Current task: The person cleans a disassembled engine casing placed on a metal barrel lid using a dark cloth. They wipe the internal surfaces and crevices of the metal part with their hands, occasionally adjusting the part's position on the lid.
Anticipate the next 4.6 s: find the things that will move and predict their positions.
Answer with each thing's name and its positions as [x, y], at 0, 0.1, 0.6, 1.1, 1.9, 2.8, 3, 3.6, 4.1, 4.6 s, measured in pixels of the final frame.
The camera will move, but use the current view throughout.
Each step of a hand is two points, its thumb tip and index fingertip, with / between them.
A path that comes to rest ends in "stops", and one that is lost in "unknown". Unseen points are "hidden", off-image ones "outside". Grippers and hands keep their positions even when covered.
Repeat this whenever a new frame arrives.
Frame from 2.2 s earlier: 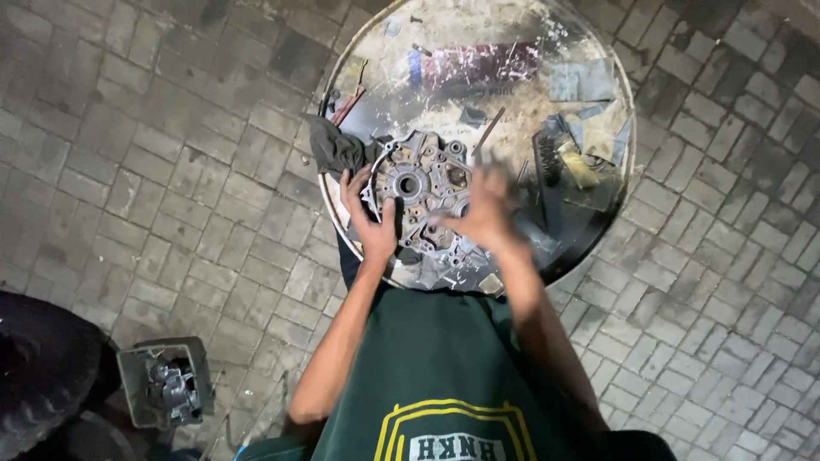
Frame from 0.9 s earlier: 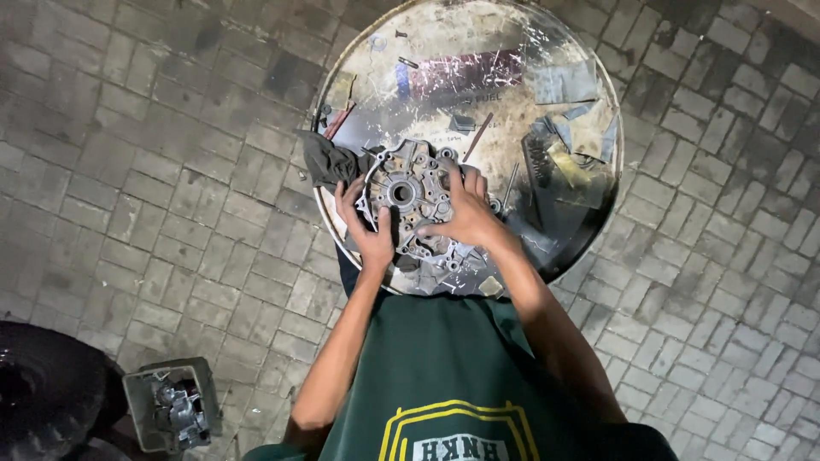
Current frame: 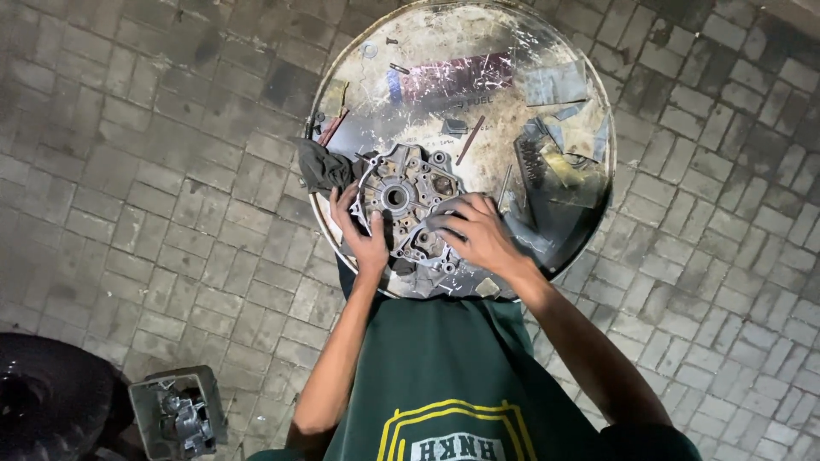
small gray sandpaper piece: [438, 223] [437, 222] [448, 244] [432, 239] [430, 220] [434, 219] [451, 200] stops
right hand: [437, 231]/[433, 225] [434, 233]/[434, 227] [444, 253]/[452, 251] [436, 240]/[433, 239] [424, 225]/[421, 219] [421, 225]/[430, 225] [436, 205]/[444, 200] [442, 206]/[452, 202] stops

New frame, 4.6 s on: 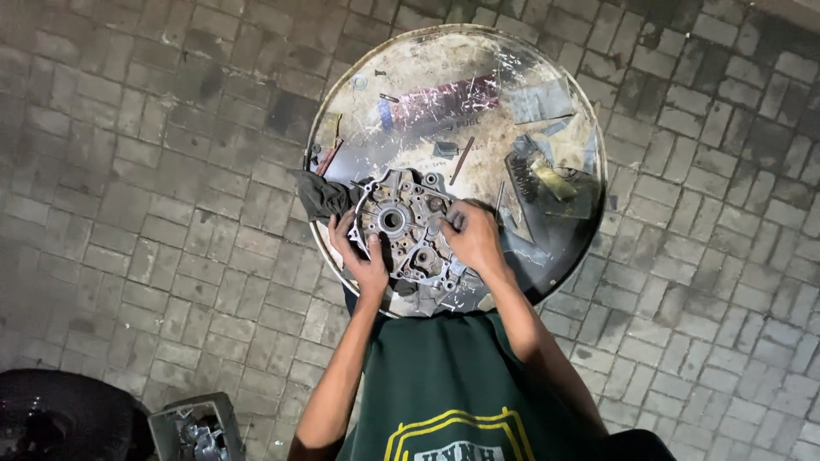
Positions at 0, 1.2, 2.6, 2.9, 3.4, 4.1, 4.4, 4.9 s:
metal engine casing: [409, 228] [407, 230] [410, 230] [414, 233] [415, 232] [409, 242] stops
small gray sandpaper piece: [452, 222] [448, 220] [454, 235] [409, 263] [427, 276] [445, 295] [436, 291] [425, 292]
left hand: [375, 235]/[356, 221] [373, 234]/[354, 220] [361, 236]/[355, 220] [357, 238]/[355, 221] [355, 241]/[353, 221] [372, 232]/[371, 211] [366, 232]/[370, 215] [370, 233]/[369, 222]
right hand: [439, 226]/[446, 223] [436, 229]/[446, 234] [450, 248]/[463, 228] [401, 270]/[398, 259] [411, 276]/[420, 271] [432, 289]/[444, 286] [407, 291]/[418, 291] [408, 289]/[413, 292]

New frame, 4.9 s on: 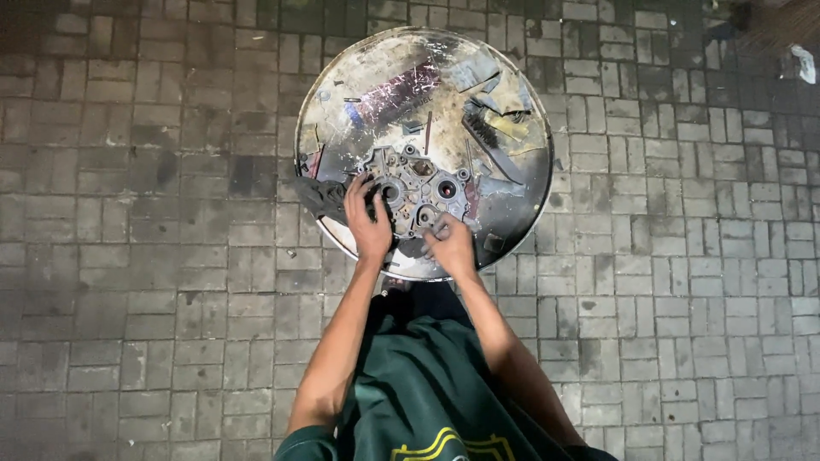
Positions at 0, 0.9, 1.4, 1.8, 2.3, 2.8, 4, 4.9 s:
small gray sandpaper piece: [438, 230] [430, 215] [428, 216] [428, 211] [434, 216] [435, 226] [429, 236] [445, 237]
left hand: [377, 194]/[373, 184] [379, 191]/[375, 183] [379, 190]/[376, 183] [381, 190]/[377, 181] [379, 191]/[376, 183] [379, 193]/[377, 187] [373, 193]/[378, 186] [382, 193]/[354, 161]
right hand: [423, 233]/[429, 235] [422, 223]/[427, 222] [418, 223]/[425, 224] [420, 219]/[423, 218] [421, 228]/[428, 225] [420, 238]/[430, 236] [416, 240]/[419, 237] [434, 233]/[434, 228]

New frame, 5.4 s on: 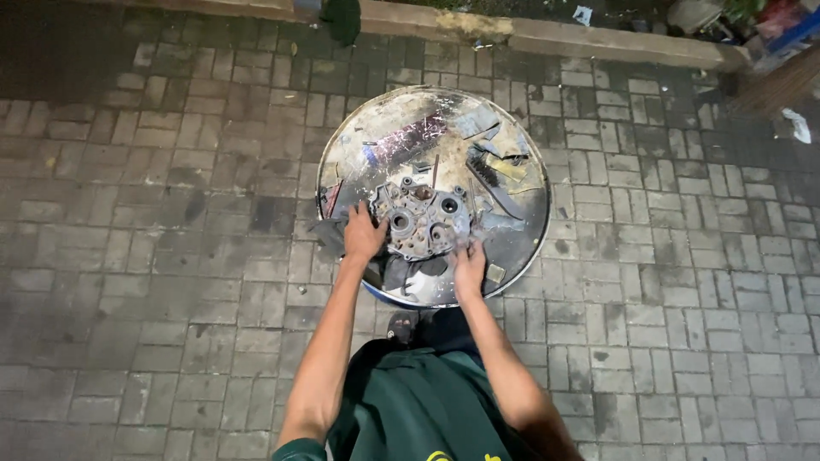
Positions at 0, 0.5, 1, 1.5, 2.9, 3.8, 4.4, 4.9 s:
metal engine casing: [420, 219] [416, 215] [431, 224] stops
dark cloth: [333, 237] [332, 241] [350, 234] stops
small gray sandpaper piece: [465, 246] [469, 238] [488, 221] [477, 262] stops
left hand: [387, 217]/[361, 203] [383, 208]/[363, 203] [408, 237]/[383, 234] [410, 244]/[382, 249] [430, 237]/[410, 207] stops
right hand: [460, 239]/[460, 235] [465, 227]/[467, 227] [484, 214]/[485, 218] [467, 258]/[466, 261] stops

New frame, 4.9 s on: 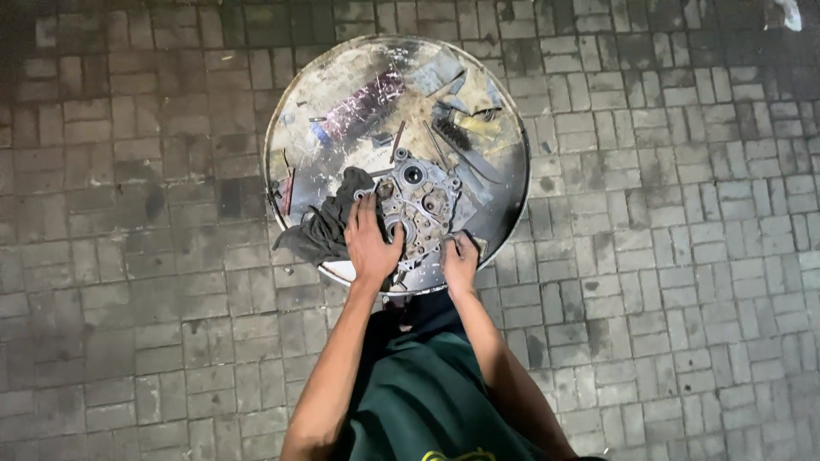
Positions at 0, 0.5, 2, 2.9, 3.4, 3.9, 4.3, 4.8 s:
right hand: [447, 237]/[445, 245] [449, 229]/[447, 238] [450, 235]/[450, 237] [449, 230]/[449, 236] [452, 226]/[453, 231] [449, 232]/[451, 242] [453, 228]/[451, 229] [450, 231]/[450, 238]

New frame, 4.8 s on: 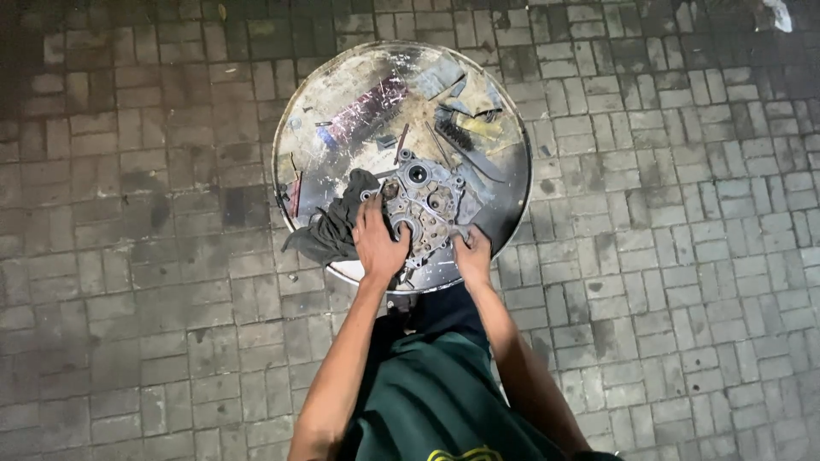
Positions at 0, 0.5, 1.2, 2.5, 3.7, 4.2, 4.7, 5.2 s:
small gray sandpaper piece: [461, 233] [467, 219] [465, 237] [458, 238] [460, 242] [460, 240] [454, 241] [480, 240]
right hand: [454, 230]/[454, 237] [458, 217]/[458, 224] [455, 235]/[459, 240] [452, 235]/[452, 241] [450, 242]/[449, 250] [448, 236]/[449, 244] [444, 239]/[443, 249] [469, 238]/[471, 242]

